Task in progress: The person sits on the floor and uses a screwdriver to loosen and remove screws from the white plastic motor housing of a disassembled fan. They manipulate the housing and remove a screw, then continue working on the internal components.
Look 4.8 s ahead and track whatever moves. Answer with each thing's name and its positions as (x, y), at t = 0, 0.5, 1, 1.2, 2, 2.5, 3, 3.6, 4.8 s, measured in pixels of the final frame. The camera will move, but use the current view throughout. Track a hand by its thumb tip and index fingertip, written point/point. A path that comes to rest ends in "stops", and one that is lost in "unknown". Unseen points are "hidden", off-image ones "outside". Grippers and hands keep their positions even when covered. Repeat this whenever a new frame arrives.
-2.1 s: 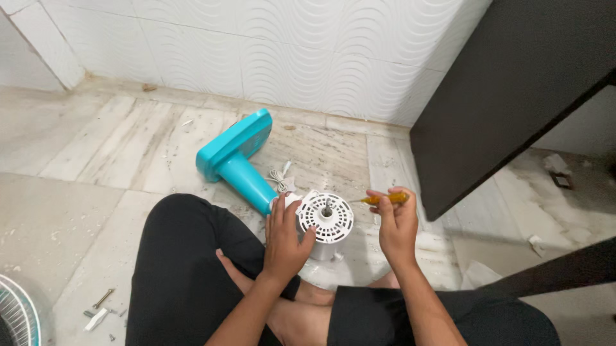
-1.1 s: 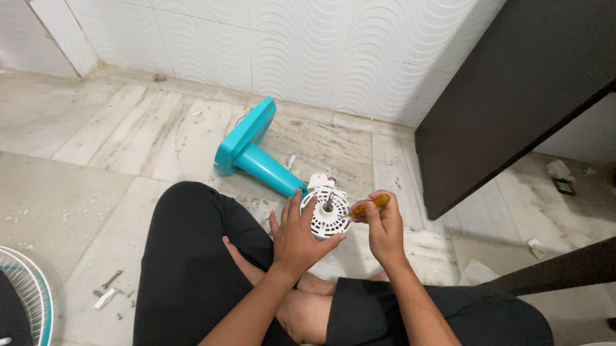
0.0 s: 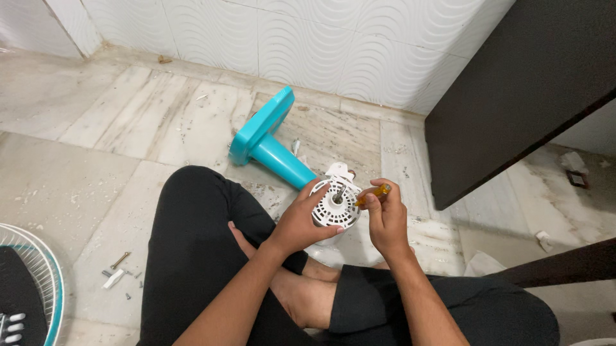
right hand: (369, 193)/(372, 182) (361, 196)/(371, 174) (355, 196)/(361, 170) (355, 196)/(361, 170) (361, 191)/(364, 169) (357, 192)/(362, 167) (361, 192)/(367, 172) (356, 191)/(360, 174) (371, 186)/(375, 169)

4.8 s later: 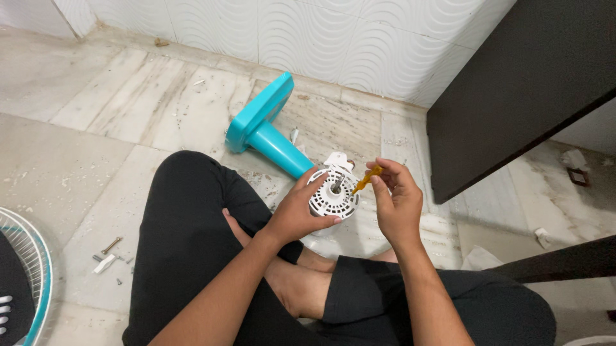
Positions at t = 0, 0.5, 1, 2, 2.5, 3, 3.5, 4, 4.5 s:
right hand: (372, 177)/(376, 159) (371, 178)/(374, 162) (372, 176)/(370, 163) (373, 178)/(374, 164) (366, 179)/(369, 168) (366, 179)/(369, 166) (364, 180)/(366, 167) (364, 183)/(367, 167) (380, 176)/(375, 163)

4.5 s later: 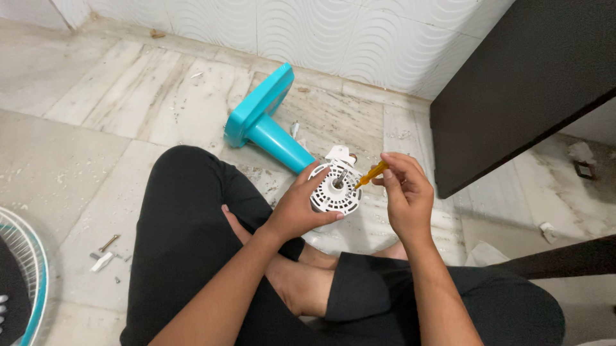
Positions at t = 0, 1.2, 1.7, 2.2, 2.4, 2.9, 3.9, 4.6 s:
right hand: (387, 170)/(381, 156) (371, 173)/(378, 164) (373, 173)/(380, 163) (376, 174)/(381, 164) (376, 175)/(380, 164) (376, 172)/(377, 158) (373, 173)/(379, 165) (369, 178)/(372, 163)

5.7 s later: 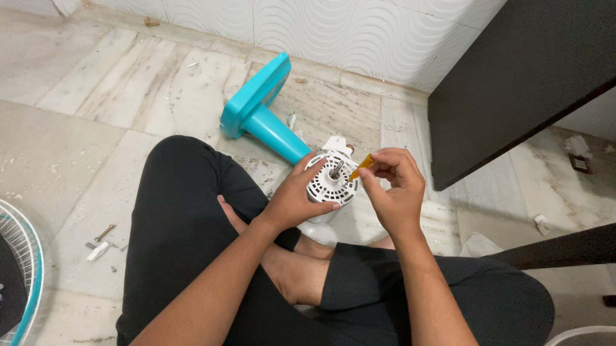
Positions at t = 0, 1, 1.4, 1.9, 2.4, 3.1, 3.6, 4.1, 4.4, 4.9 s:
right hand: (362, 170)/(372, 159) (371, 166)/(372, 157) (370, 164)/(374, 150) (383, 161)/(376, 160) (372, 164)/(377, 152) (364, 167)/(371, 159) (372, 166)/(375, 157) (365, 169)/(371, 155) (375, 165)/(373, 151) (376, 164)/(375, 151)

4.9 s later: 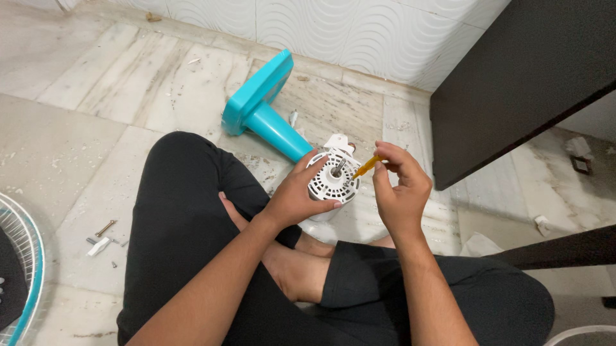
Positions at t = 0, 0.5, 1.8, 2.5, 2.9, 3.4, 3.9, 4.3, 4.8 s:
yellow-handled screwdriver: (364, 168) (362, 170) (365, 173) (365, 170) (366, 167) (362, 176) (351, 179) stops
right hand: (378, 162)/(377, 149) (367, 167)/(372, 149) (371, 168)/(369, 144) (361, 167)/(369, 143) (362, 167)/(369, 143) (348, 186)/(359, 146) (343, 184)/(347, 152) stops

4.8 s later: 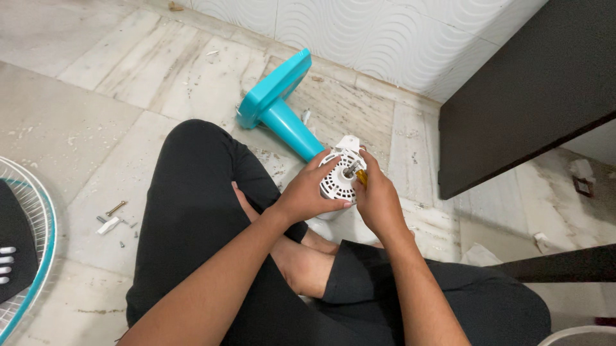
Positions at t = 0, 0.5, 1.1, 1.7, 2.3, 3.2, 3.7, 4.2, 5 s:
yellow-handled screwdriver: (362, 177) (363, 177) (388, 173) (381, 176) (384, 176) (381, 175) (382, 173) (380, 170) (375, 171)
right hand: (356, 184)/(362, 151) (359, 183)/(370, 147) (391, 164)/(403, 160) (379, 166)/(396, 164) (377, 167)/(391, 167) (372, 169)/(389, 155) (373, 168)/(389, 154) (375, 167)/(390, 149) (378, 169)/(385, 155)

